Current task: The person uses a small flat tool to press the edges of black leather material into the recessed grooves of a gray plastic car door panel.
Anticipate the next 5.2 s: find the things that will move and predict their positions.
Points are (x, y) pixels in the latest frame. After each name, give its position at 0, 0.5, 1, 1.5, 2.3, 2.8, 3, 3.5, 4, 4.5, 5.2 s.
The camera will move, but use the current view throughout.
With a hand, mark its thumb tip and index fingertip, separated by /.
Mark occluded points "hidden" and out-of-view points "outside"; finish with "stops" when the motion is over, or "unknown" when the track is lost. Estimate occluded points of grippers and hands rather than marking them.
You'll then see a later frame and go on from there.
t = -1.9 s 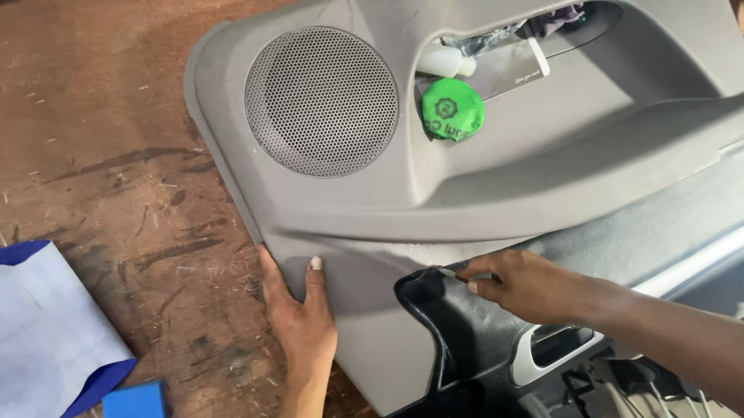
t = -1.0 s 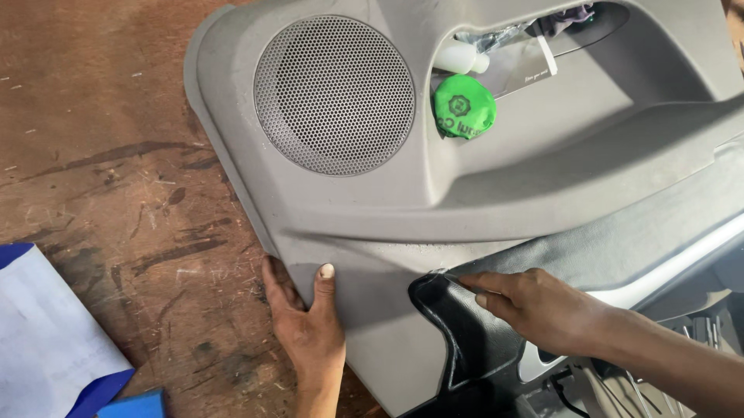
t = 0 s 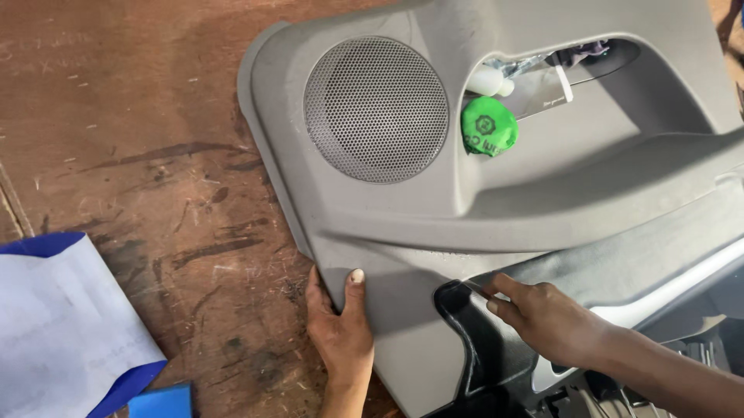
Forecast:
flat metal tucking tool: (481, 291) (523, 316) (468, 290) (466, 283) (507, 316) (463, 293) (448, 283) (463, 305) (466, 308) (496, 360) (519, 355)
left hand: (354, 275)/(323, 261) (354, 275)/(320, 261) (350, 272)/(317, 259) (355, 269)/(321, 253) (357, 266)/(318, 255) (356, 264)/(319, 253) (353, 263)/(320, 250) (361, 272)/(321, 257) (345, 257)/(301, 250) (356, 264)/(318, 252) (352, 264)/(317, 254)
right hand: (489, 301)/(487, 292) (524, 333)/(509, 310) (487, 306)/(470, 280) (467, 292)/(455, 277) (520, 334)/(496, 297) (476, 310)/(454, 274) (463, 305)/(449, 279) (470, 318)/(469, 300) (451, 301)/(452, 308) (454, 301)/(452, 324) (502, 329)/(497, 342)

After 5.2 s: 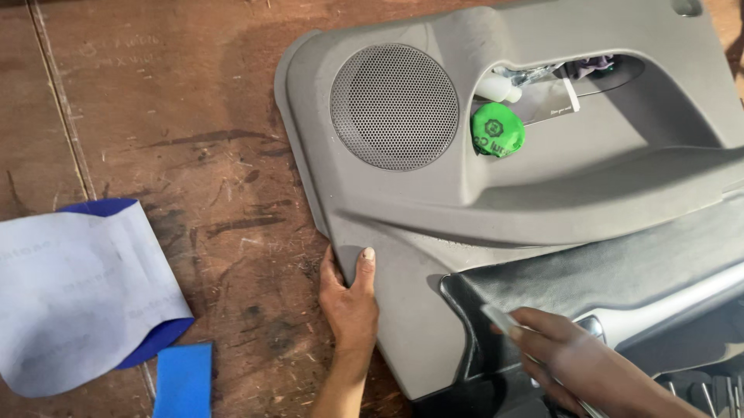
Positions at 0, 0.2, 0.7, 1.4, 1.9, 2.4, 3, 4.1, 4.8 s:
flat metal tucking tool: (529, 346) (526, 309) (469, 281) (461, 270) (481, 283) (513, 263) (515, 259) (503, 267) (466, 271)
left hand: (369, 253)/(340, 246) (369, 249)/(337, 241) (366, 240)/(332, 231) (369, 241)/(338, 232) (362, 233)/(321, 232) (358, 229)/(324, 225) (357, 228)/(325, 221) (360, 228)/(329, 219) (369, 229)/(332, 224)
right hand: (512, 320)/(509, 334) (516, 306)/(504, 306) (459, 275)/(472, 287) (446, 262)/(468, 285) (474, 278)/(488, 287) (442, 263)/(454, 261) (448, 267)/(456, 263) (433, 252)/(448, 265) (461, 264)/(472, 279)

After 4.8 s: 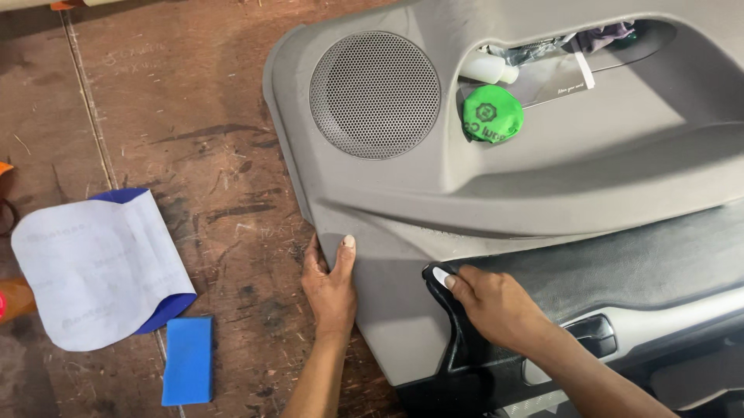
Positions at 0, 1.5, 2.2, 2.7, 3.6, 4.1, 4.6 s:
flat metal tucking tool: (459, 287) (499, 298) (504, 291) (502, 290) (503, 280) (503, 272) (488, 282)
right hand: (452, 279)/(468, 295) (429, 267)/(450, 282) (423, 265)/(445, 276) (429, 272)/(451, 279) (430, 269)/(453, 279) (424, 267)/(448, 277) (440, 277)/(460, 275)

